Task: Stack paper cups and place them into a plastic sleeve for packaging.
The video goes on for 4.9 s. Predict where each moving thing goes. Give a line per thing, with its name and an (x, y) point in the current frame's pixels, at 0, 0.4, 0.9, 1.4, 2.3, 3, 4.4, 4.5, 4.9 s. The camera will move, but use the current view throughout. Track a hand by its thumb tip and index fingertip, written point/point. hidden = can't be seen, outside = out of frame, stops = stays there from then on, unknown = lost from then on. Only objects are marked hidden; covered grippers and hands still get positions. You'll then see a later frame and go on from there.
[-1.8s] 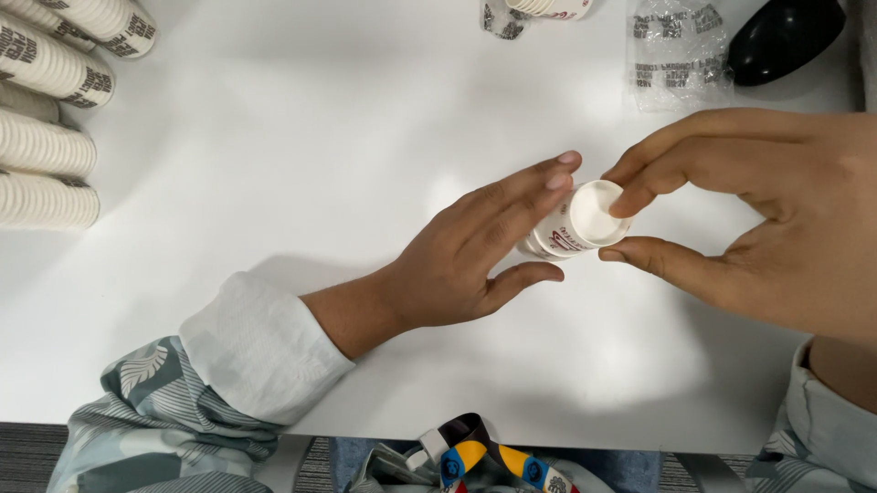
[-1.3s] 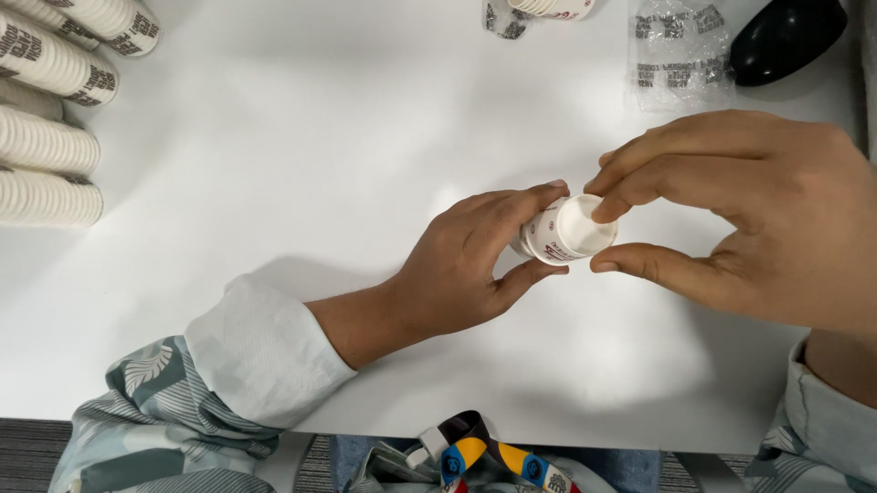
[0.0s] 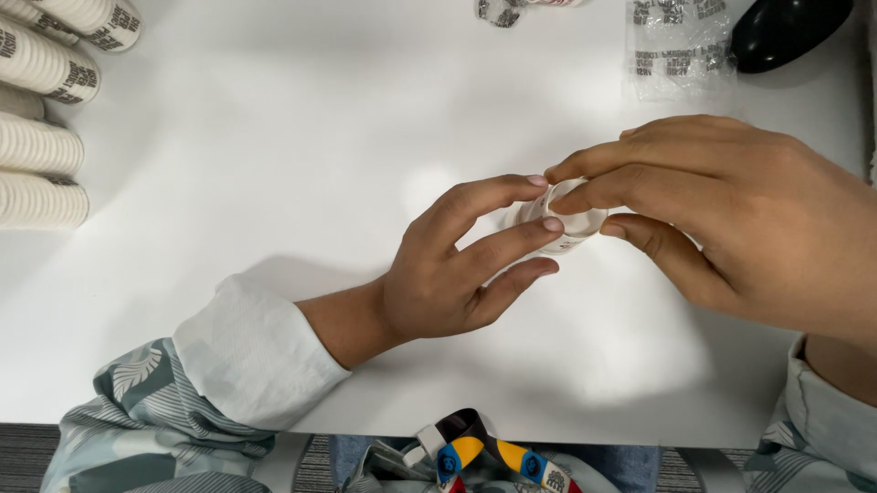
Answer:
short stack of paper cups: outside outside outside outside (555, 137) (432, 68) stops
white paper cup with red print: hidden hidden hidden hidden hidden (693, 95) (606, 222) (604, 227) (579, 244)
left hand: (558, 273)/(558, 225) (543, 241)/(544, 228) (519, 218)/(525, 206) (436, 127)/(470, 106) (542, 153)/(541, 77) (464, 63)/outside (553, 260)/(571, 205) (554, 260)/(572, 209) (561, 261)/(576, 216)
right hand: (607, 234)/(575, 203) (595, 247)/(574, 216) (639, 157)/(600, 141) (591, 17)/outside (563, 149)/(575, 92) (659, 114)/(729, 48) (636, 213)/(628, 182) (634, 213)/(625, 189) (614, 220)/(612, 202)

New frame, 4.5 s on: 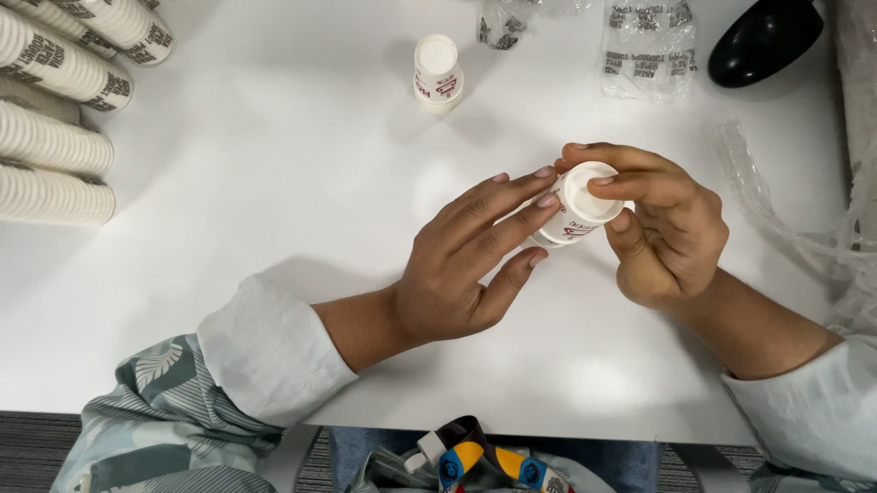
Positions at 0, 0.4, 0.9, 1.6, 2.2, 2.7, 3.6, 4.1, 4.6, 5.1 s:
short stack of paper cups: (438, 73) (438, 73) (438, 73) (438, 73) (499, 89) (526, 123) (465, 68) stops
white paper cup with red print: (582, 201) (562, 219) (562, 221) (587, 211) (587, 211) (587, 211) (587, 211) (587, 211) (587, 211) hidden
white paper cup with red print: hidden hidden hidden hidden hidden (538, 110) (649, 128) (639, 137) (637, 151) (625, 142)
left hand: (543, 251)/(557, 199) (550, 251)/(560, 204) (539, 246)/(554, 197) (538, 277)/(557, 198) (502, 130)/(500, 53) (527, 158)/(509, 52) (561, 266)/(569, 187) (556, 261)/(566, 171) (578, 290)/(589, 198) (575, 318)/(579, 198)
right hand: (612, 206)/(603, 184) (596, 215)/(593, 197) (591, 217)/(601, 207) (611, 210)/(615, 181) (691, 111)/(564, 124) (674, 159)/(521, 140) (624, 181)/(708, 96) (628, 184)/(706, 86) (625, 186)/(705, 104) (664, 190)/(678, 131)

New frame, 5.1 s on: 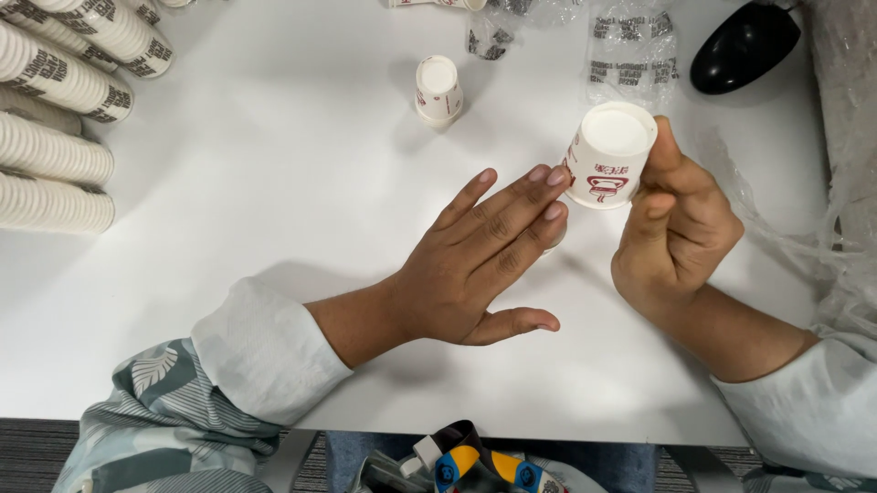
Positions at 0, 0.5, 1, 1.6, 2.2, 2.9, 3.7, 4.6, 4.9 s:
short stack of paper cups: (437, 90) (437, 90) (437, 90) (437, 90) (437, 90) (437, 90) (502, 113) (455, 80) (441, 93)
white paper cup with red print: (608, 153) (595, 195) (574, 209) (552, 222) (553, 226) (538, 236) (555, 225) stops
white paper cup with red print: hidden hidden hidden hidden hidden hidden hidden (667, 102) (637, 149)
left hand: (562, 326)/(562, 209) (557, 333)/(561, 212) (550, 319)/(536, 195) (536, 267)/(526, 183) (524, 252)/(543, 194) (522, 251)/(539, 205) (500, 146)/(494, 79) (467, 106)/(406, 23) (519, 221)/(503, 136)
right hand: (646, 200)/(658, 143) (597, 251)/(639, 192) (584, 232)/(615, 224) (573, 246)/(597, 240) (570, 242)/(586, 227) (557, 240)/(562, 233) (655, 148)/(541, 165) (647, 166)/(686, 110) (608, 201)/(665, 158)

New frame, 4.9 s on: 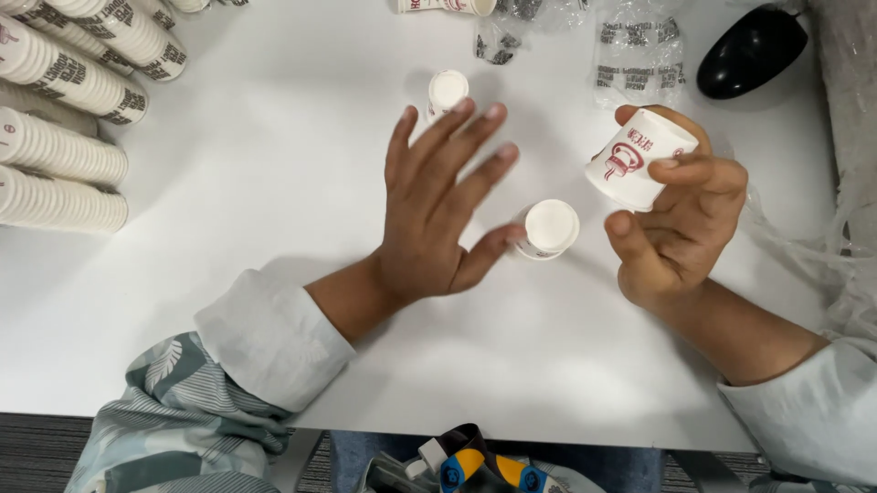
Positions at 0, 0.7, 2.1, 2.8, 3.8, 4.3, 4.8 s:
short stack of paper cups: (447, 96) (447, 96) (447, 96) (447, 96) (486, 113) (495, 150) (453, 108)
white paper cup with red print: (640, 159) (639, 195) (561, 220) (548, 232) (562, 221) stops
white paper cup with red print: hidden hidden hidden hidden hidden (530, 128) (644, 138)
left hand: (525, 227)/(510, 145) (560, 324)/(580, 239) (534, 245)/(542, 188) (527, 243)/(543, 217) (491, 149)/(476, 69) (514, 181)/(498, 82) (493, 166)/(488, 98)
right hand: (612, 209)/(666, 167) (600, 260)/(704, 184) (581, 236)/(596, 202) (567, 237)/(581, 236) (656, 146)/(532, 161) (654, 178)/(520, 150) (641, 170)/(733, 86)

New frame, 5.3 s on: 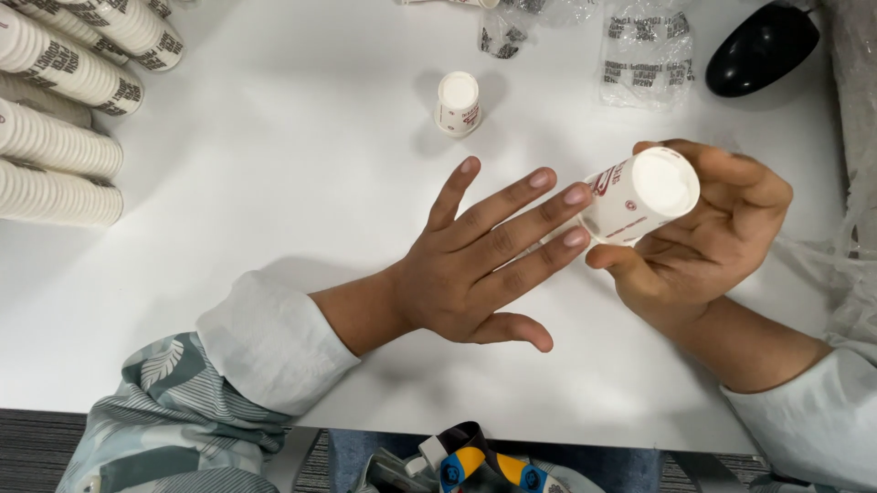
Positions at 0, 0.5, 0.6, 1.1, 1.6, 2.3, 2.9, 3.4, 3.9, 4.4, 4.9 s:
short stack of paper cups: (458, 103) (458, 103) (458, 103) (458, 103) (458, 103) (458, 103) (483, 112) (499, 150) (479, 130) (454, 105) (454, 105)
white paper cup with red print: (640, 196) (606, 225) (596, 229) (578, 226) (574, 223) (563, 239) (581, 236) (581, 236) (581, 236) (581, 236) hidden
white paper cup with red print: hidden hidden hidden hidden hidden hidden hidden (550, 130) (631, 145) (626, 187) (600, 213)
left hand: (551, 349)/(584, 236) (553, 355)/(566, 224) (545, 333)/(556, 217) (553, 266)/(553, 191) (548, 260)/(557, 196) (534, 274)/(552, 223) (487, 147)/(471, 58) (516, 179)/(495, 77) (523, 199)/(506, 101) (560, 296)/(574, 209) (551, 290)/(567, 232)
right hand: (591, 257)/(710, 164) (630, 239)/(648, 193) (604, 247)/(640, 212) (585, 264)/(631, 224) (598, 238)/(619, 214) (573, 240)/(595, 214) (664, 145)/(531, 160) (681, 179)/(527, 160) (617, 197)/(714, 70) (607, 236)/(681, 151) (630, 230)/(644, 188)

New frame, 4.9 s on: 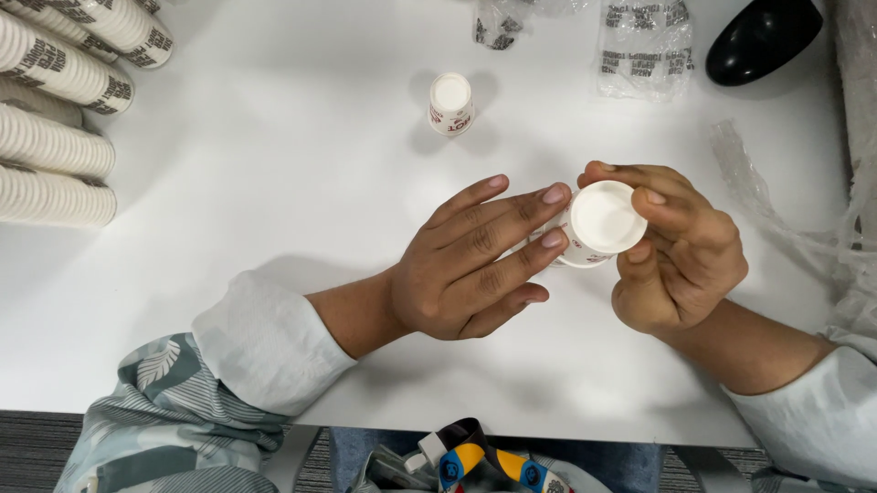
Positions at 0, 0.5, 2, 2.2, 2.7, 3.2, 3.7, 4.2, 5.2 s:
short stack of paper cups: (451, 103) (451, 103) (524, 122) (543, 117) (566, 159) (585, 209) (576, 228) (561, 228) (579, 205)
white paper cup with red print: (600, 222) (575, 228) (577, 240) (577, 240) (577, 240) hidden hidden hidden hidden
left hand: (549, 295)/(566, 238) (537, 276)/(554, 227) (526, 169)/(503, 88) (519, 175)/(513, 101) (532, 232)/(526, 147) (546, 287)/(553, 205) (542, 267)/(544, 214) (523, 255)/(558, 223) outside
right hand: (632, 234)/(646, 193) (602, 238)/(604, 215) (690, 213)/(548, 157) (701, 225)/(576, 101) (609, 194)/(613, 138) (615, 221)/(639, 161) (602, 237)/(599, 211) (592, 236)/(586, 212) (644, 95)/(602, 68)

